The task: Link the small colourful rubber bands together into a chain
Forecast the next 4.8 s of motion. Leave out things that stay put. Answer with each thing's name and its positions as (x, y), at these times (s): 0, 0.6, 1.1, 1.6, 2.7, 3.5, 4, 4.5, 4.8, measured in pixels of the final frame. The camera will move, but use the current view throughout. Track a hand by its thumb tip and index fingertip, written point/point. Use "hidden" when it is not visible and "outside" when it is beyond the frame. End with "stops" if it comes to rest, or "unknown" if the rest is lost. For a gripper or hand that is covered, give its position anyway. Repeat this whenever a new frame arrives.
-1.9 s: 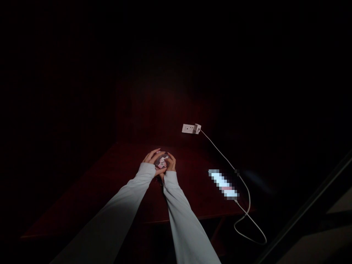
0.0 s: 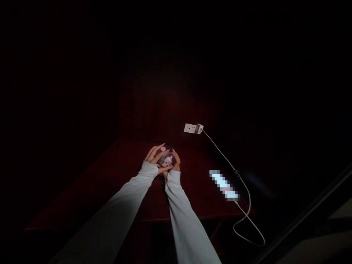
clear round plastic container with pink label: (167, 159) (151, 148) (129, 147) (119, 149) stops
left hand: (169, 165)/(168, 152) (153, 145)/(148, 142) (133, 146)/(126, 145) (124, 146)/(111, 145) (123, 160)/(119, 164) (168, 179)/(169, 161) (157, 158)/(157, 156) (161, 165)/(163, 160) (163, 169)/(166, 164)
right hand: (160, 164)/(172, 153) (165, 162)/(170, 152) (167, 163)/(166, 159) (183, 164)/(182, 161) (178, 169)/(175, 169) (175, 163)/(171, 164) (175, 159)/(169, 161) (171, 161)/(166, 162) (171, 163)/(166, 164)

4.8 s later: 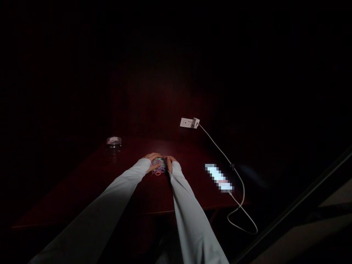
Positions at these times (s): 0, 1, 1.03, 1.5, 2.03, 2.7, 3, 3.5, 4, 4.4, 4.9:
pile of small colourful rubber bands: (159, 166) (158, 164) (158, 163) (160, 165) (160, 165) (161, 166) (159, 164) (157, 164) (150, 159) (148, 157) (154, 159)
left hand: (159, 163)/(162, 158) (151, 154)/(155, 151) (151, 153)/(154, 151) (157, 160)/(160, 158) (154, 157)/(157, 154) (163, 171)/(165, 158) (159, 165)/(162, 158) (155, 174)/(155, 153) (151, 165)/(152, 151) (145, 160)/(148, 150) (149, 155)/(152, 153)
right hand: (168, 156)/(162, 158) (157, 170)/(160, 158) (158, 169)/(160, 158) (164, 161)/(165, 159) (170, 159)/(171, 161) (169, 156)/(166, 158) (166, 160)/(163, 158) (156, 171)/(165, 153) (148, 164)/(154, 152) (147, 158)/(151, 148) (161, 156)/(161, 156)

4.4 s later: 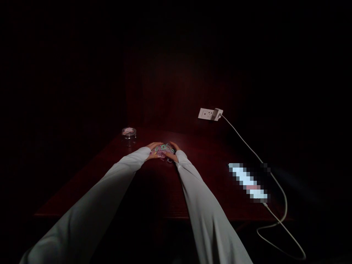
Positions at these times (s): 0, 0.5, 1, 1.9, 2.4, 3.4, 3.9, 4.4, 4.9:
left hand: (160, 154)/(163, 144) (164, 150)/(168, 147) (163, 152)/(165, 151) (164, 150)/(167, 146) (163, 149)/(166, 147) (166, 152)/(169, 151) (165, 153)/(169, 150) (166, 149)/(170, 149) (167, 149)/(167, 149)
right hand: (162, 152)/(167, 142) (177, 151)/(178, 151) (174, 154)/(174, 153) (176, 154)/(175, 150) (173, 155)/(172, 154) stops

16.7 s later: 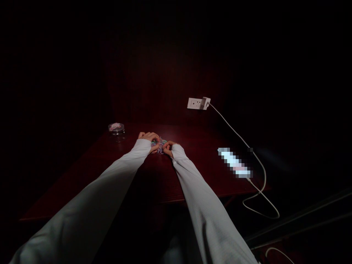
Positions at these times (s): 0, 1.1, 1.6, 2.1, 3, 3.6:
left hand: (157, 144)/(158, 143) (155, 142)/(157, 141) (156, 140)/(156, 139) (155, 140)/(156, 139) (157, 144)/(158, 143) (153, 137)/(154, 136)

